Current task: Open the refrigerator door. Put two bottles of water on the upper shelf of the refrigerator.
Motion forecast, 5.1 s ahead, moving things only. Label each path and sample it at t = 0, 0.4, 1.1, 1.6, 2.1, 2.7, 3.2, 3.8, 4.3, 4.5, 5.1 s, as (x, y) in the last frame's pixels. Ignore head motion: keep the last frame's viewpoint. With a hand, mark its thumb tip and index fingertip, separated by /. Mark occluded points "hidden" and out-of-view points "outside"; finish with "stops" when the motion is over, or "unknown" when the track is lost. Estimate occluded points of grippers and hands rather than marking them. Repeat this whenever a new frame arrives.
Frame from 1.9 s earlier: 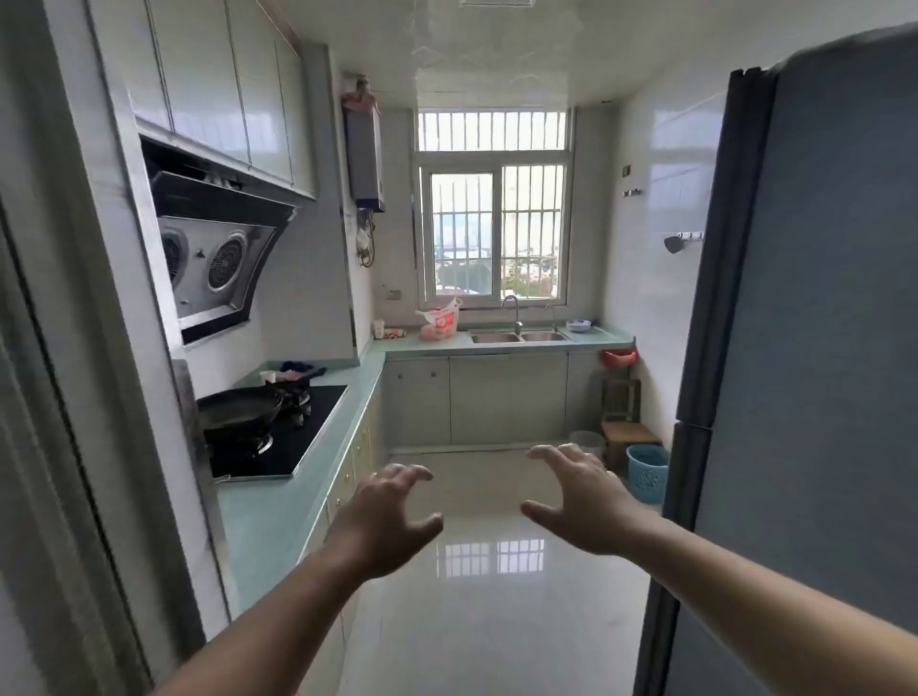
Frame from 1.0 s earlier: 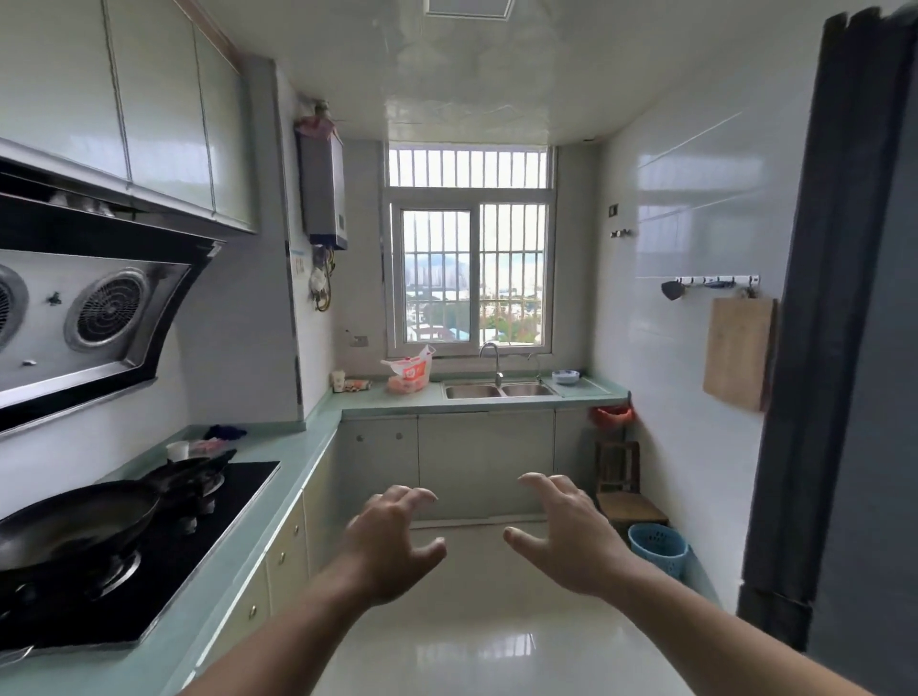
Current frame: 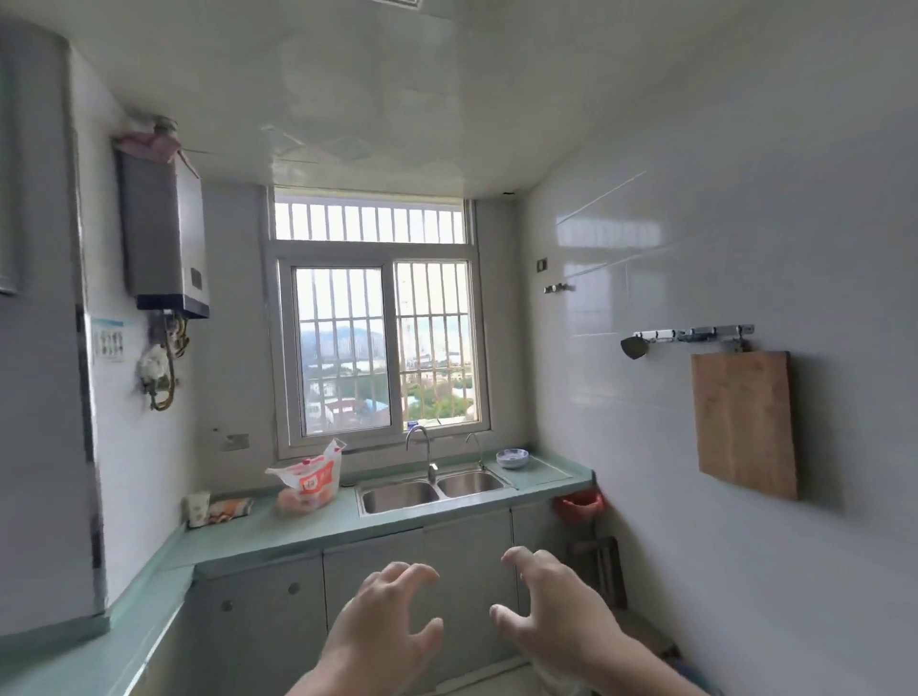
upper refrigerator door: outside outside outside outside outside outside outside (780, 363) (667, 408) (672, 417) (839, 507)
left hand: (448, 609)/(445, 563) (526, 507)/(524, 482) (656, 463)/(664, 447) (755, 468)/(766, 451) (884, 475)/(910, 461) outside outside (772, 507)/(770, 513) (727, 540)/(748, 569) (702, 570)/(729, 607) outside
right hand: (488, 600)/(499, 550) (568, 504)/(580, 479) (693, 469)/(717, 455) (812, 481)/(845, 469) outside outside outside (738, 492)/(747, 486) (588, 523)/(587, 506) (599, 534)/(592, 531) outside

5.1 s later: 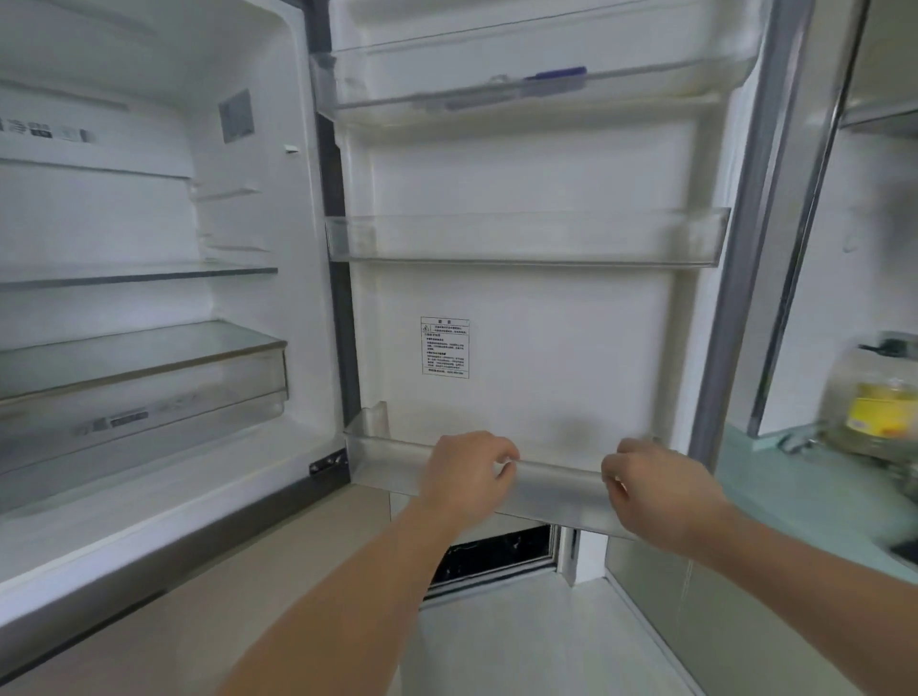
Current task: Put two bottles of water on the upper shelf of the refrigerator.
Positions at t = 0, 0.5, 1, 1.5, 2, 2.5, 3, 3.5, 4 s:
upper refrigerator door: (531, 273) (523, 253) (513, 254) (471, 286) (471, 286) hidden hidden hidden hidden
left hand: (510, 459)/(519, 454) (537, 416)/(548, 418) (538, 416)/(549, 421) (641, 446)/(661, 412) outside unknown
right hand: (610, 465)/(609, 478) (623, 413)/(631, 431) (619, 410)/(619, 425) (721, 480)/(731, 448) unknown

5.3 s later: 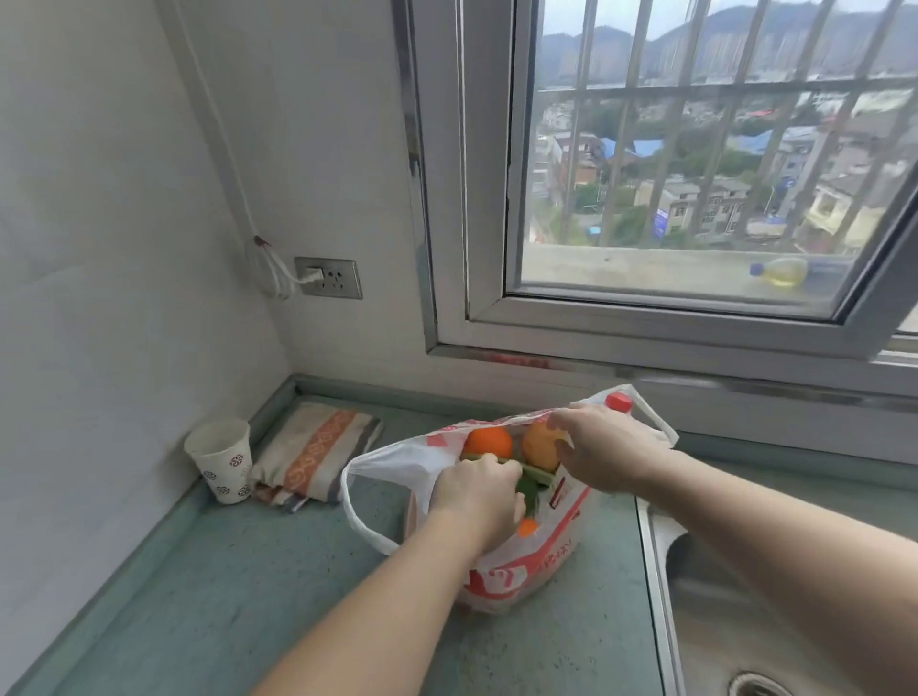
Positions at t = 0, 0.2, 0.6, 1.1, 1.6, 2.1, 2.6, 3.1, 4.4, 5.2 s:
clear water bottle with red cap: (595, 459) (577, 469) (585, 470) (586, 500) (574, 478) (578, 474) (566, 481) (619, 404) outside hidden
water bottle with red label and cap: (496, 530) (496, 530) (496, 530) (496, 530) (496, 530) (496, 530) (495, 512) (494, 493) (496, 406) hidden
white and red plastic bag: (509, 509) (508, 506) (524, 507) (530, 519) (526, 516) (508, 522) (506, 526) (491, 532) (491, 532) hidden
left hand: (526, 481)/(513, 477) (531, 475)/(522, 478) (527, 480)/(512, 484) (524, 478)/(511, 479) (523, 475)/(512, 466) (523, 479)/(512, 476) (524, 477)/(513, 476) (513, 501)/(501, 477) (572, 297)/(554, 240) unknown
right hand: (554, 434)/(547, 426) (589, 431)/(567, 430) (613, 451)/(585, 414) (613, 500)/(582, 478) (589, 509)/(566, 446) (554, 482)/(565, 446) (542, 491)/(556, 464) (580, 401)/(602, 387) (859, 273)/outside unknown

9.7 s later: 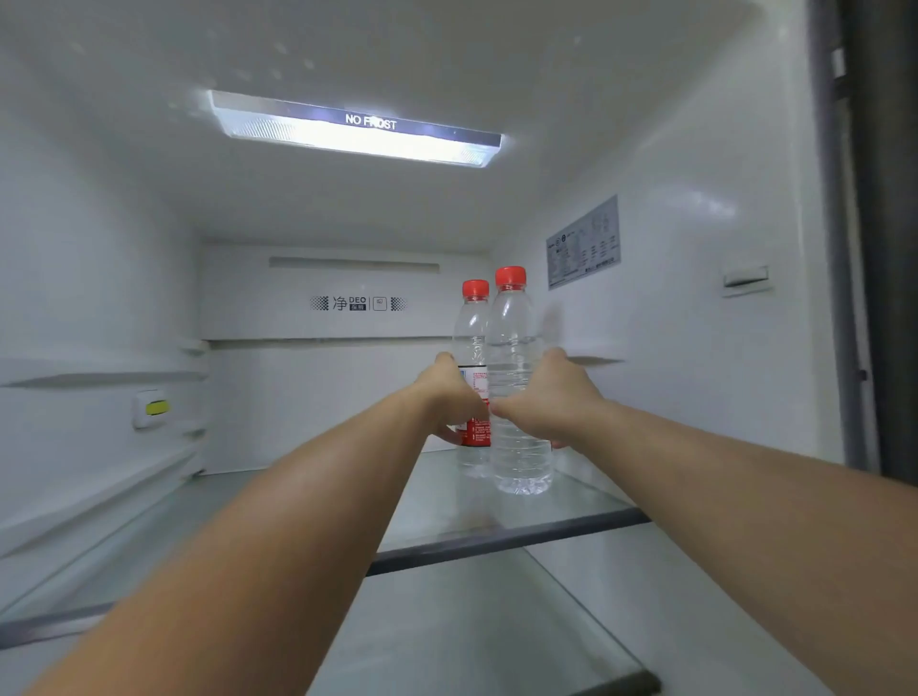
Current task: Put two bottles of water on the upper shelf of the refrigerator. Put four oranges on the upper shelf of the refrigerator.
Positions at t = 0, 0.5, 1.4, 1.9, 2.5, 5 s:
left hand: (488, 417)/(468, 379) (472, 416)/(478, 414) outside unknown
right hand: (481, 402)/(533, 373) (510, 401)/(546, 374) unknown

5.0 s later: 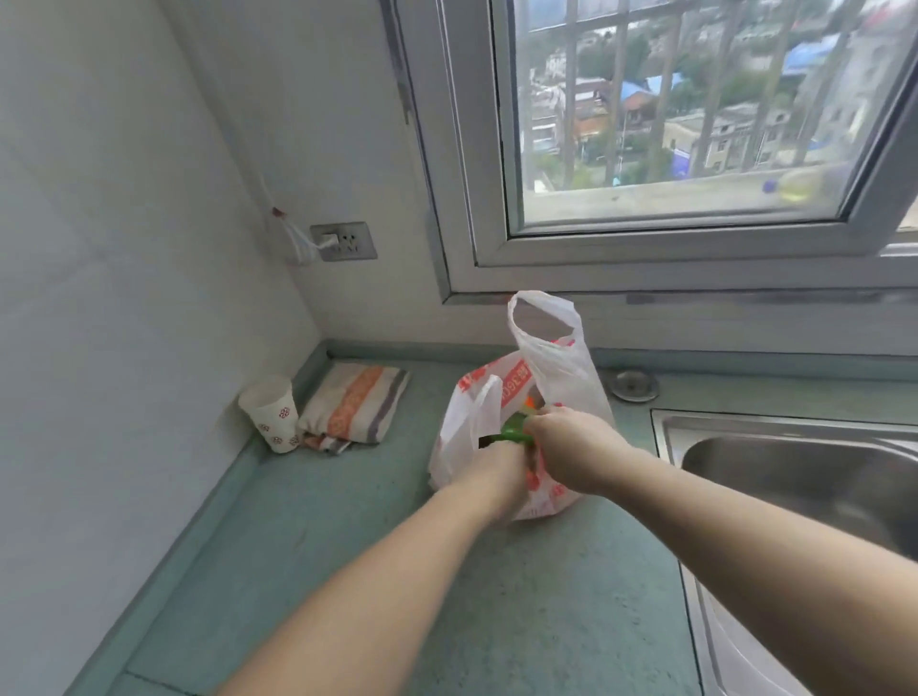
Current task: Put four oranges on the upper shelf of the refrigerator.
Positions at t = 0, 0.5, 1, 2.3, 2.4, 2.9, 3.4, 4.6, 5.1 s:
large orange: hidden hidden (457, 467) (453, 357) (458, 344) (443, 388) (707, 435) hidden hidden
orange: hidden (534, 477) (520, 475) (537, 351) (556, 332) (560, 377) outside hidden hidden
white and red plastic bag: (519, 423) (504, 438) (487, 446) (487, 446) (487, 446) (487, 446) (487, 446) hidden hidden
left hand: (517, 474)/(527, 478) (476, 495)/(476, 455) (469, 485)/(455, 437) (494, 347)/(466, 333) (467, 290)/(460, 308) (450, 341)/(456, 362) (796, 324)/(746, 356) unknown
right hand: (548, 443)/(532, 445) (594, 503)/(599, 489) (509, 483)/(510, 457) (507, 354)/(518, 338) (522, 325)/(534, 312) (509, 382)/(546, 333) outside unknown

